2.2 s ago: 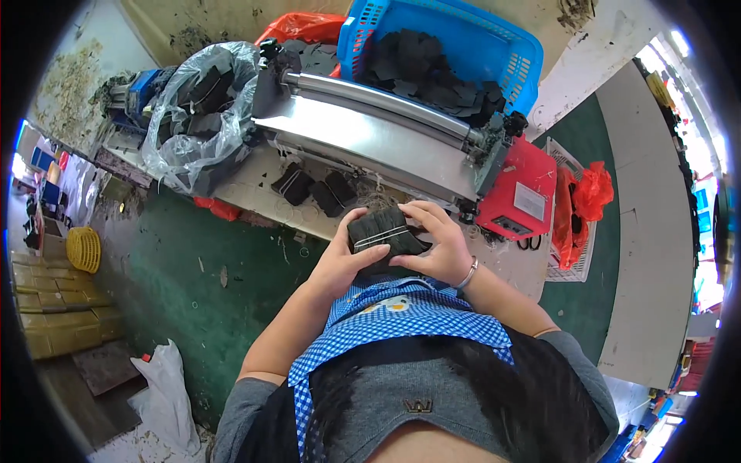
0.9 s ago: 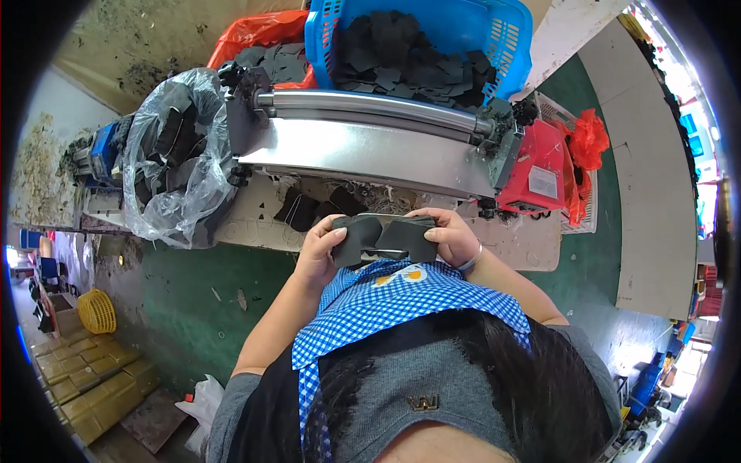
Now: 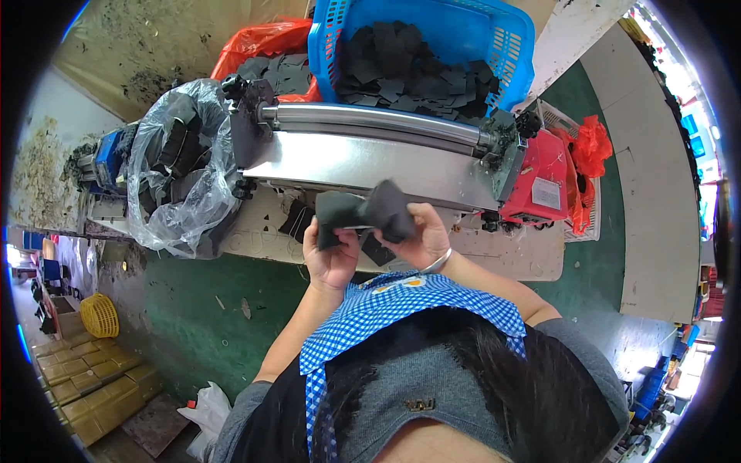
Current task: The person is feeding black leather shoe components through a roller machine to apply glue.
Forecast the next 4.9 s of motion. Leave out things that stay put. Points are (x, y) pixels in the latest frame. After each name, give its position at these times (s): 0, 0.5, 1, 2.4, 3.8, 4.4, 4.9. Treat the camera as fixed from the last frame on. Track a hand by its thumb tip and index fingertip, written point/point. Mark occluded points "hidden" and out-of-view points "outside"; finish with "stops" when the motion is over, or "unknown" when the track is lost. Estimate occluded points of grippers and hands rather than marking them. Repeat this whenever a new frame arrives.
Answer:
stack of black leather pieces: (382, 212) (399, 279) (455, 257) (419, 253) (436, 200) (401, 173) (381, 174)
second stack of black leather pieces: (337, 214) (359, 263) (379, 249) (338, 238) hidden (368, 195) (368, 195)
left hand: (317, 220)/(333, 208) (344, 243)/(368, 241) (358, 236)/(374, 231) (320, 249)/(342, 213) (391, 140)/(376, 141) (403, 175)/(410, 169) (407, 189)/(404, 174)
right hand: (409, 205)/(390, 200) (410, 268)/(391, 254) (469, 255)/(448, 235) (430, 238)/(411, 221) (453, 187)/(441, 179) (412, 205)/(423, 177) (414, 201)/(417, 183)

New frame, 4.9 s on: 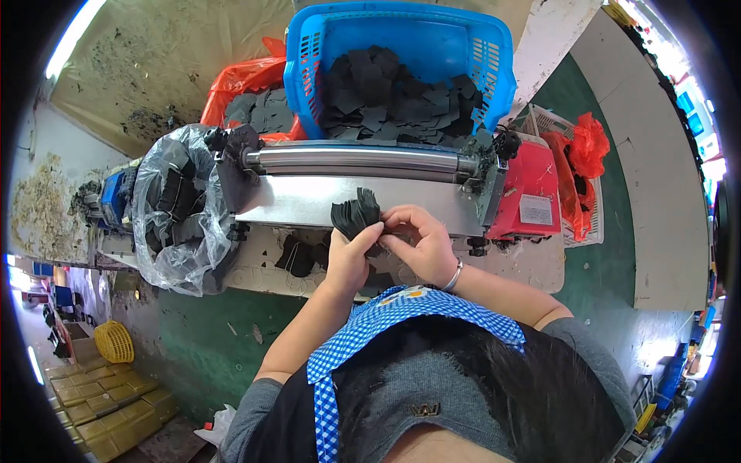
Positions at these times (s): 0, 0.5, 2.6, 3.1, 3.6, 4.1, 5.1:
stack of black leather pieces: (357, 216) (351, 256) (346, 210) (335, 205) (337, 203) (335, 202) (323, 199)
black leather piece: hidden hidden hidden hidden hidden (360, 199) (372, 183)
left hand: (382, 229)/(380, 213) (369, 268)/(362, 245) (362, 216)/(352, 205) (348, 209)/(338, 199) (351, 208)/(340, 197) (345, 205)/(336, 196) (337, 200)/(331, 195)
right hand: (390, 240)/(392, 223) (507, 162)/(514, 139) (457, 152)/(476, 142) (382, 185)/(383, 199) (371, 199)/(374, 209) (366, 203)/(370, 214) (377, 181)/(376, 192)

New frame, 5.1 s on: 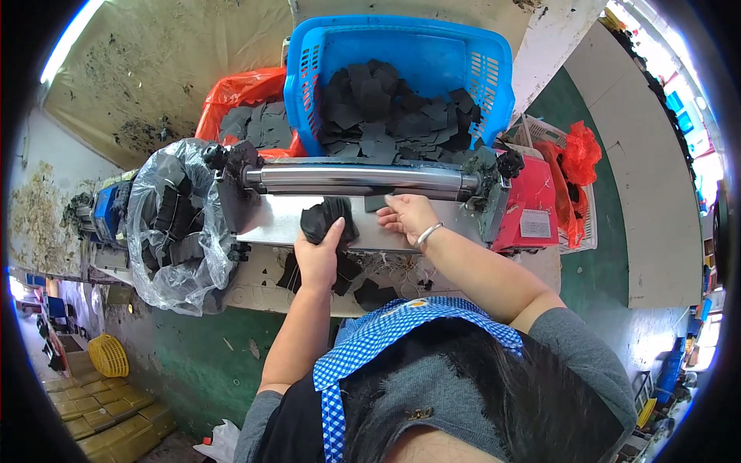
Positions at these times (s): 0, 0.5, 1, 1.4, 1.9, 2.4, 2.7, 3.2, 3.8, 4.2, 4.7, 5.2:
stack of black leather pieces: (328, 220) (335, 221) (335, 220) (334, 218) (331, 218) (319, 220) (339, 222) (330, 226) (314, 226) (310, 240) (334, 236) (319, 244)
black leather piece: hidden hidden hidden (358, 215) (361, 214) (377, 209) hidden hidden hidden hidden hidden hidden
left hand: (342, 221)/(335, 215) (349, 223)/(341, 218) (345, 221)/(340, 216) (345, 218)/(339, 214) (341, 216)/(339, 214) (332, 216)/(334, 215) (344, 221)/(343, 218) (345, 229)/(341, 223) (327, 231)/(317, 222) (319, 244)/(307, 235) (343, 243)/(334, 230) (329, 251)/(317, 238)
right hand: (380, 200)/(379, 211) (369, 215)/(371, 225) (370, 218)/(372, 225) (365, 221)/(369, 227) (370, 219)/(373, 228) (382, 207)/(382, 217) (364, 228)/(370, 235) (356, 239)/(362, 227) (384, 205)/(372, 216) (482, 173)/(494, 144) (496, 168)/(515, 156) (469, 261)/(481, 259)

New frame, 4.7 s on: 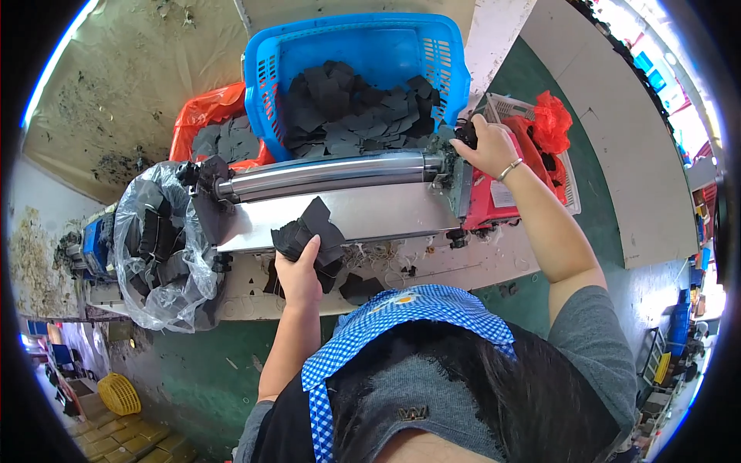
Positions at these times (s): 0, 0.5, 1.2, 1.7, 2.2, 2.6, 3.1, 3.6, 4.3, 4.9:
stack of black leather pieces: (307, 234) (294, 243) (305, 243) (292, 233) (299, 221) (312, 231) (304, 235) (309, 229) (304, 227) (284, 233)
left hand: (317, 238)/(306, 228) (304, 248)/(291, 238) (313, 249)/(300, 239) (304, 238)/(292, 231) (310, 225)/(298, 217) (326, 234)/(312, 228) (316, 237)/(303, 229) (324, 233)/(314, 223) (321, 228)/(312, 220) (301, 233)/(289, 223)
right hand: (457, 144)/(474, 130) (447, 241)/(461, 238) (445, 238)/(453, 247) (334, 162)/(346, 154) (372, 151)/(382, 160) (358, 224)/(357, 207) (351, 219)/(347, 229) (337, 235)/(338, 239) (330, 233)/(334, 239) (337, 228)/(342, 234)

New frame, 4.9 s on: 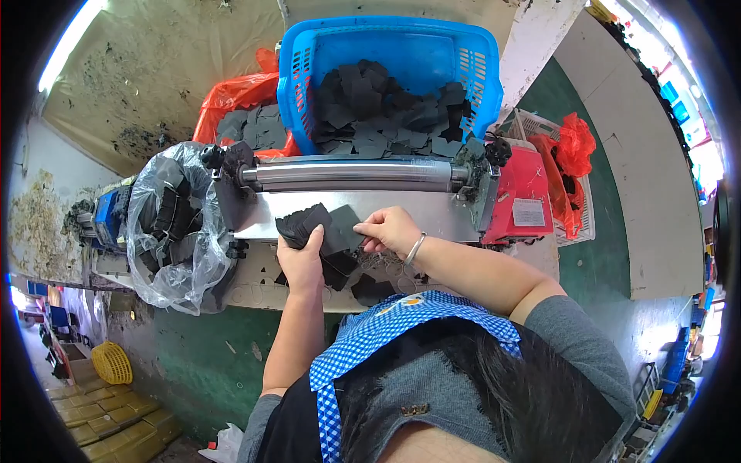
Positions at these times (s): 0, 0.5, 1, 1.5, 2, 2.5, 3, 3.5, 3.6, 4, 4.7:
stack of black leather pieces: (304, 226) (321, 228) (307, 226) (311, 231) (312, 231) (320, 229) (322, 218) (304, 225) (304, 229) (318, 237) (308, 226)
black leather piece: hidden hidden (358, 217) (376, 190) hidden hidden hidden hidden hidden hidden hidden
black leather piece: hidden hidden hidden hidden (356, 212) (374, 211) (391, 210) (372, 192) hidden hidden hidden
left hand: (322, 228)/(311, 217) (337, 229)/(324, 221) (323, 232)/(312, 221) (329, 232)/(314, 226) (328, 235)/(319, 224) (339, 234)/(328, 225) (339, 222)/(326, 216) (320, 228)/(309, 220) (314, 233)/(302, 224) (335, 237)/(326, 229) (323, 226)/(321, 218)
right hand: (358, 227)/(362, 234) (356, 231)/(354, 233) (378, 213)/(367, 222) (375, 202)/(374, 214) (366, 211)/(361, 222) (346, 241)/(348, 245) (356, 220)/(357, 228) (340, 228)/(356, 232) (346, 213)/(359, 213) (347, 243)/(349, 246) (371, 195)/(367, 205)

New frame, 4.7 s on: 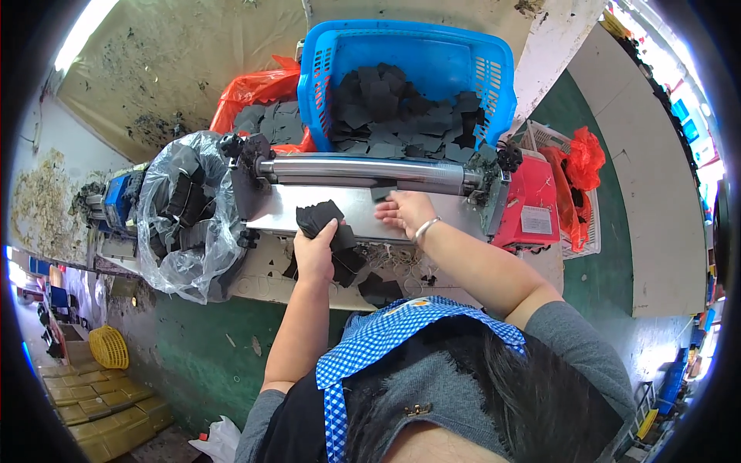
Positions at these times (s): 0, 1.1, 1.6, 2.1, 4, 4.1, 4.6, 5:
stack of black leather pieces: (321, 220) (337, 223) (332, 214) (328, 215) (327, 217) (327, 216) (332, 214) (333, 213)
black leather piece: hidden hidden hidden hidden (371, 205) (379, 189) hidden hidden
right hand: (384, 194)/(379, 204) (369, 221)/(373, 230) (362, 219)/(366, 228) (365, 214)/(368, 222) (379, 205)/(378, 216) (374, 206)/(375, 217) (364, 216)/(369, 228) (354, 218)/(362, 225)

